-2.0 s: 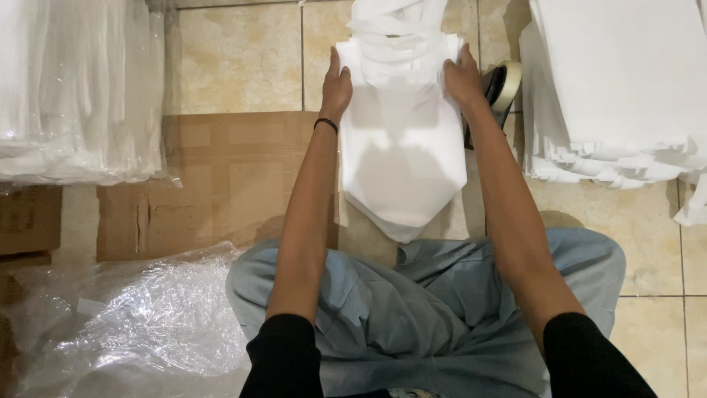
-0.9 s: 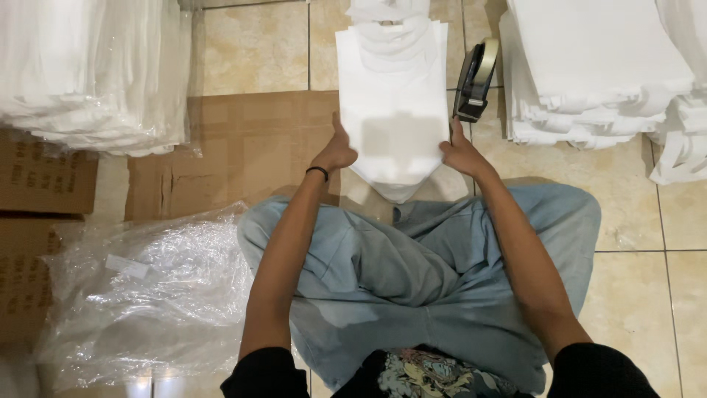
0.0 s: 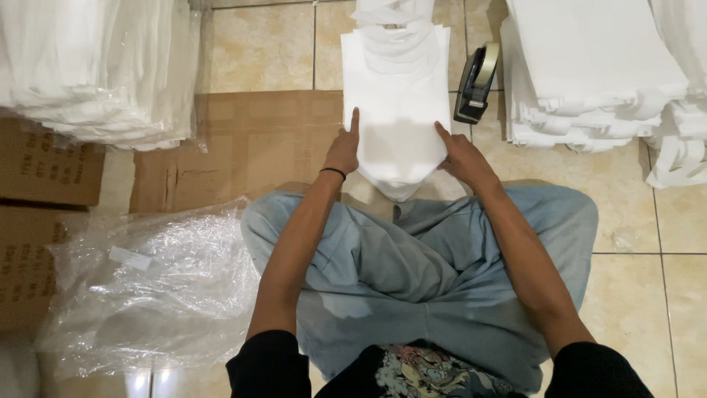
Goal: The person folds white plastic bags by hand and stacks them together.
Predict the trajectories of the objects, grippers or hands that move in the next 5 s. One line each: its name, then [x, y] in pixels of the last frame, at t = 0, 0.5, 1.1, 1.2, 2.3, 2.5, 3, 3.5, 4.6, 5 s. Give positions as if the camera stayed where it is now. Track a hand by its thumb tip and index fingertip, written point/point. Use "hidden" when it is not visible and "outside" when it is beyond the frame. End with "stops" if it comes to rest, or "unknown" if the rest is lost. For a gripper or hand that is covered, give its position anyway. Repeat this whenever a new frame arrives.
left hand: [347, 159]/[355, 108] [349, 155]/[354, 105] [352, 167]/[344, 107] [356, 166]/[363, 113] [394, 159]/[393, 156] [395, 160]/[394, 159] [396, 160]/[395, 158] [392, 156]/[399, 157] [396, 163]/[396, 160] [399, 166]/[396, 160]
right hand: [440, 169]/[436, 124] [442, 164]/[444, 117] [447, 164]/[455, 111] [440, 174]/[445, 120] [414, 180]/[407, 176] [409, 176]/[405, 175] [406, 176]/[405, 175] [407, 162]/[404, 158] [406, 172]/[403, 171] [409, 165]/[405, 162]

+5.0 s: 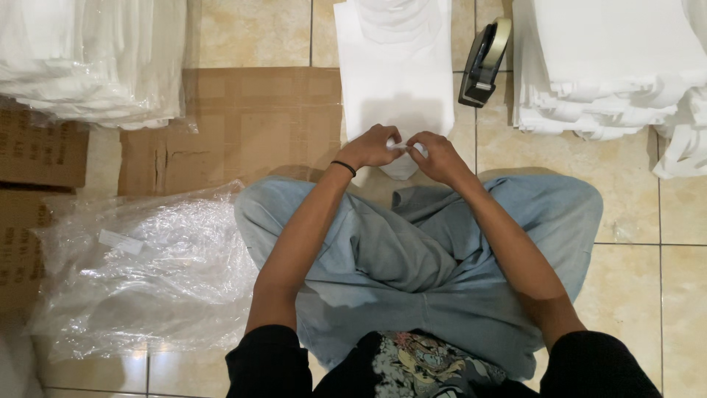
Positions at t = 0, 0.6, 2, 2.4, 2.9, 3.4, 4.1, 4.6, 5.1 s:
right hand: [411, 150]/[407, 146] [414, 165]/[408, 159] [411, 143]/[408, 140] [407, 170]/[406, 162] [409, 158]/[407, 157] [409, 149]/[406, 149] [408, 162]/[413, 158] [405, 166]/[403, 164] [408, 156]/[405, 155]

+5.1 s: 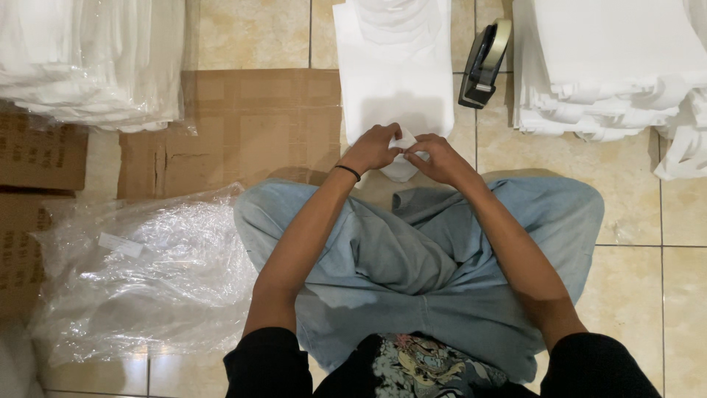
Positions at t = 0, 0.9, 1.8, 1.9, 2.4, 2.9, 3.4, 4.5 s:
stack of white bags with folded handles: [395, 75] [396, 75] [397, 74] [397, 72] [404, 57] [401, 90] [400, 85] [409, 109]
left hand: [400, 150]/[398, 139] [401, 152]/[399, 136] [397, 150]/[403, 130] [399, 144]/[406, 120] [339, 96]/[363, 115] [372, 82]/[378, 100] [363, 90]/[372, 96] [368, 109]/[349, 71]
right hand: [408, 158]/[405, 156] [410, 155]/[408, 149] [410, 152]/[411, 135] [416, 146]/[415, 132] [428, 107]/[427, 110] [432, 153]/[421, 157] [451, 143]/[439, 138] [454, 105]/[462, 82]

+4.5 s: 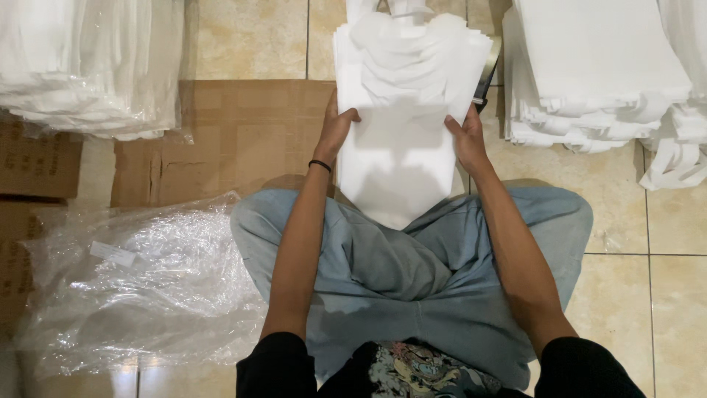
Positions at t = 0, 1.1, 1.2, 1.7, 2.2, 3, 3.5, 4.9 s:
stack of white bags with folded handles: [402, 119] [333, 119] [314, 120] [257, 97] [281, 105] [271, 107] stops
stack of white bags with long handles: [403, 178] [403, 178] [403, 178] [403, 178] [403, 178] [403, 178] [415, 111] [397, 110]
left hand: [363, 119]/[344, 82] [263, 127]/[258, 100] [248, 126]/[243, 103] [203, 108]/[199, 93] [237, 107]/[222, 103] [333, 117]/[339, 107] [395, 177]/[395, 139] [398, 157]/[391, 150]
right hand: [445, 116]/[453, 94] [374, 90]/[370, 66] [356, 86]/[351, 63] [283, 62]/[279, 43] [302, 76]/[311, 58] [347, 101]/[342, 94] [437, 152]/[436, 134] [402, 151]/[408, 145]

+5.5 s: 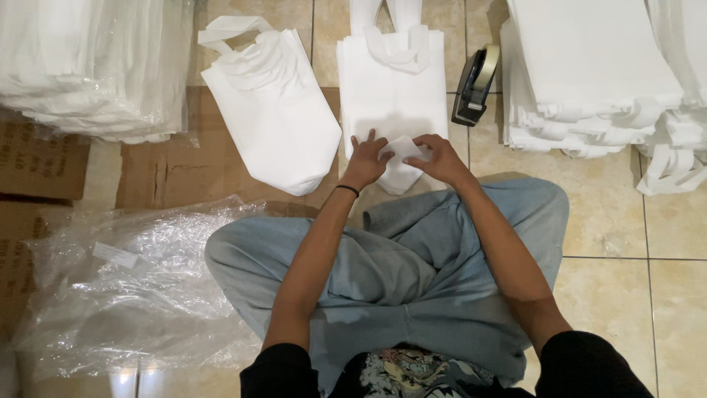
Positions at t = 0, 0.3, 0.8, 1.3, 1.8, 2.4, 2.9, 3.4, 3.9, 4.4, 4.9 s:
right hand: [408, 163]/[414, 144] [412, 160]/[414, 155] [403, 175]/[414, 158] [402, 178]/[398, 170] [405, 196]/[395, 165] [404, 171]/[403, 167] [405, 154]/[404, 157] [412, 137]/[407, 141] [403, 188]/[394, 159] [404, 182]/[402, 179] [405, 152]/[405, 151]

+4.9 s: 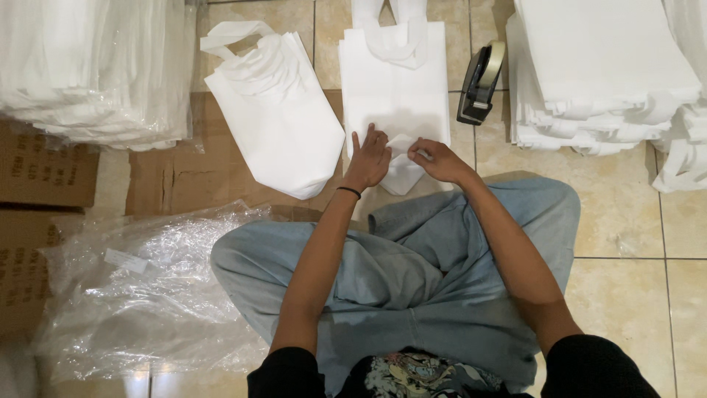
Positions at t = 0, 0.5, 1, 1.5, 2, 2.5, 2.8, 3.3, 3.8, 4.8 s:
left hand: [392, 147]/[388, 146] [394, 150]/[388, 144] [391, 148]/[386, 143] [391, 147]/[386, 144] [392, 147]/[386, 142] [387, 149]/[386, 142] [395, 162]/[388, 144] [388, 153]/[387, 144] stops
right hand: [406, 155]/[407, 153] [409, 156]/[419, 152] [401, 188]/[393, 157] [411, 191]/[401, 186] [398, 193]/[399, 187] [405, 159]/[403, 160] [407, 149]/[407, 151] [400, 183]/[396, 174] [408, 197]/[397, 182] [398, 179]/[398, 177]

